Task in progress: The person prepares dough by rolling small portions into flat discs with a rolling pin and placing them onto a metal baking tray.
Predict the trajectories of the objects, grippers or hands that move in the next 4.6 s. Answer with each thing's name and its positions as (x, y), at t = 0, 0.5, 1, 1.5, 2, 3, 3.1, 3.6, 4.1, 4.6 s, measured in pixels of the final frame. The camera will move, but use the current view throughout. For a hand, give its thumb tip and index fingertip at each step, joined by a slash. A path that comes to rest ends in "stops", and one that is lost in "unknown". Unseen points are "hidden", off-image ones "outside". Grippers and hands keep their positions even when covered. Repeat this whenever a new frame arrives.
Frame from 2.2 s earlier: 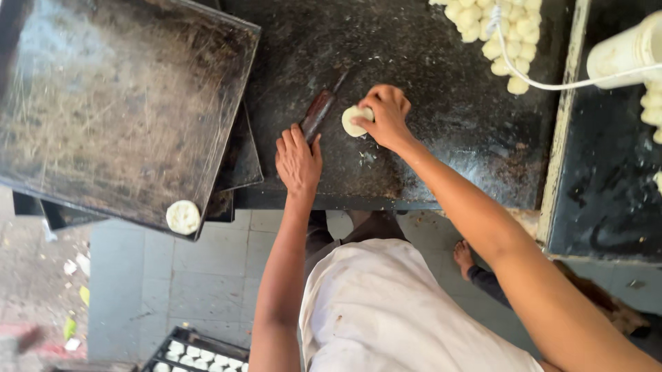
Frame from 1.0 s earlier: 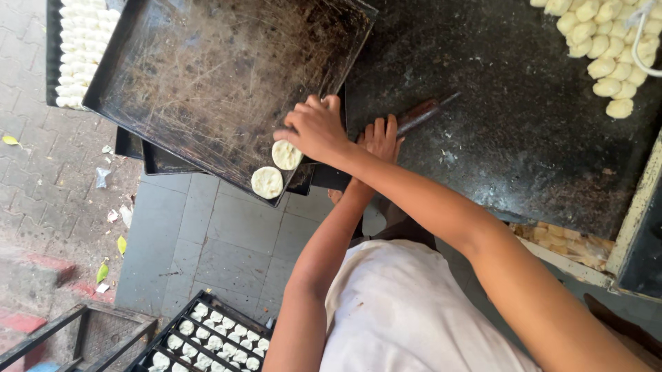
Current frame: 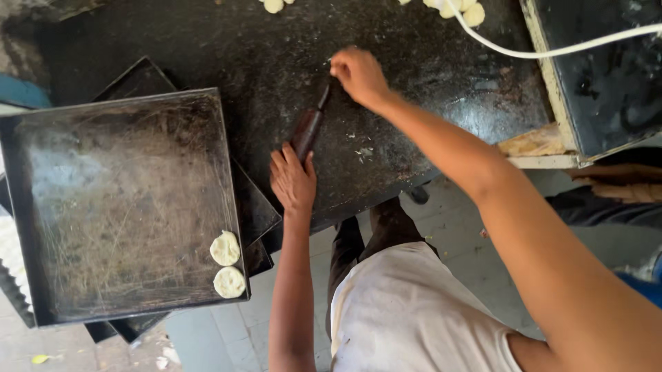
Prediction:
dark wooden rolling pin: (305, 134) (303, 127) (300, 123) (301, 114) (317, 123) (314, 133) (315, 134) (311, 137) (305, 130) (303, 128)
pale dough piece: hidden hidden (345, 87) (345, 108) (346, 130) (231, 213) (218, 212) (224, 218) stops
pale dough piece: hidden hidden hidden hidden hidden hidden hidden hidden (355, 111) (342, 132)
left hand: (310, 152)/(286, 145) (310, 144)/(285, 141) (306, 140)/(282, 131) (307, 139)/(282, 127) (315, 135)/(291, 134) (315, 155)/(292, 141) (317, 154)/(294, 142) (315, 156)/(292, 148) (312, 146)/(285, 142) (309, 148)/(284, 140)
right hand: (333, 66)/(333, 63) outside (356, 98)/(341, 85) (345, 104)/(332, 96) (345, 121)/(340, 108) (252, 205)/(235, 207) (232, 207)/(223, 218) (342, 71)/(338, 64) (367, 98)/(352, 85) (343, 146)/(335, 117)

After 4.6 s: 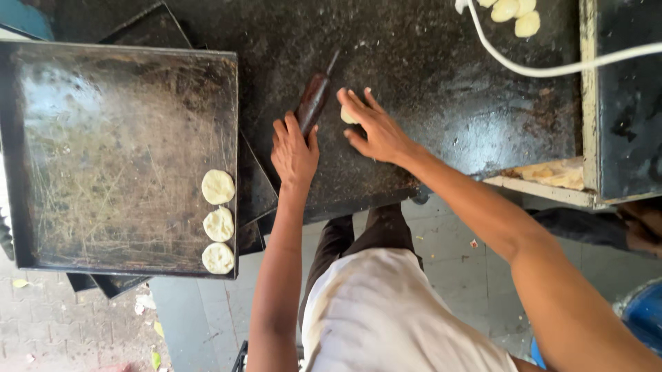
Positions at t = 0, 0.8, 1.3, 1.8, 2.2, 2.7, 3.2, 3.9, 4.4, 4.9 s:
dark wooden rolling pin: (310, 104) (337, 136) (304, 106) (311, 112) (311, 115) (299, 130) (314, 122) (306, 112) (315, 109) (342, 114)
pale dough piece: (351, 114) (349, 115) (300, 163) (209, 150) (219, 146) (224, 152) stops
pale dough piece: hidden hidden hidden hidden hidden hidden (433, 4) (364, 111) (354, 119) (360, 124)
left hand: (314, 126)/(289, 114) (339, 149)/(313, 127) (312, 139)/(289, 125) (320, 138)/(297, 121) (316, 138)/(294, 124) (308, 144)/(287, 133) (320, 137)/(294, 129) (317, 129)/(289, 121) (320, 130)/(293, 116) (343, 127)/(315, 107)
right hand: (350, 129)/(345, 97) (364, 93)/(362, 83) (295, 154)/(292, 147) (209, 166)/(215, 153) (228, 191)/(225, 154) (290, 101)/(286, 87) (437, 14)/(433, 11) (368, 124)/(359, 98) (352, 141)/(347, 111) (369, 74)/(366, 68)

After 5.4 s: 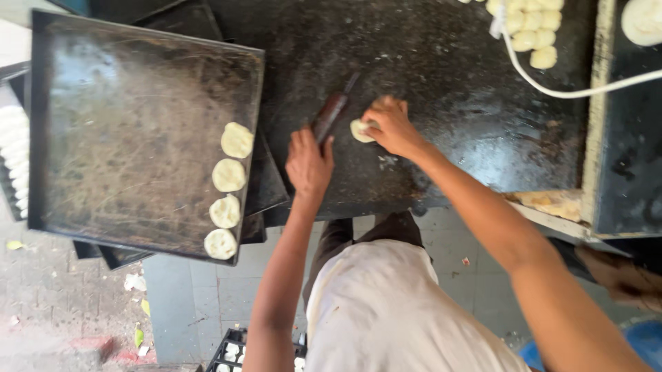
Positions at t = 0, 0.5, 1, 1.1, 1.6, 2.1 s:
dark wooden rolling pin: (327, 119) (326, 129) (340, 117) (342, 115) (332, 113) (322, 111)
pale dough piece: (364, 129) (232, 66) (240, 64) stops
left hand: (331, 139)/(310, 129) (331, 145)/(311, 126) (330, 141)/(320, 130) (330, 145)/(318, 129) (325, 143)/(309, 129) (327, 128)/(301, 119)
right hand: (365, 124)/(371, 113) (236, 73)/(233, 69) (240, 137)/(239, 132) (228, 141)/(228, 136) (297, 98)/(290, 92) (432, 12)/outside

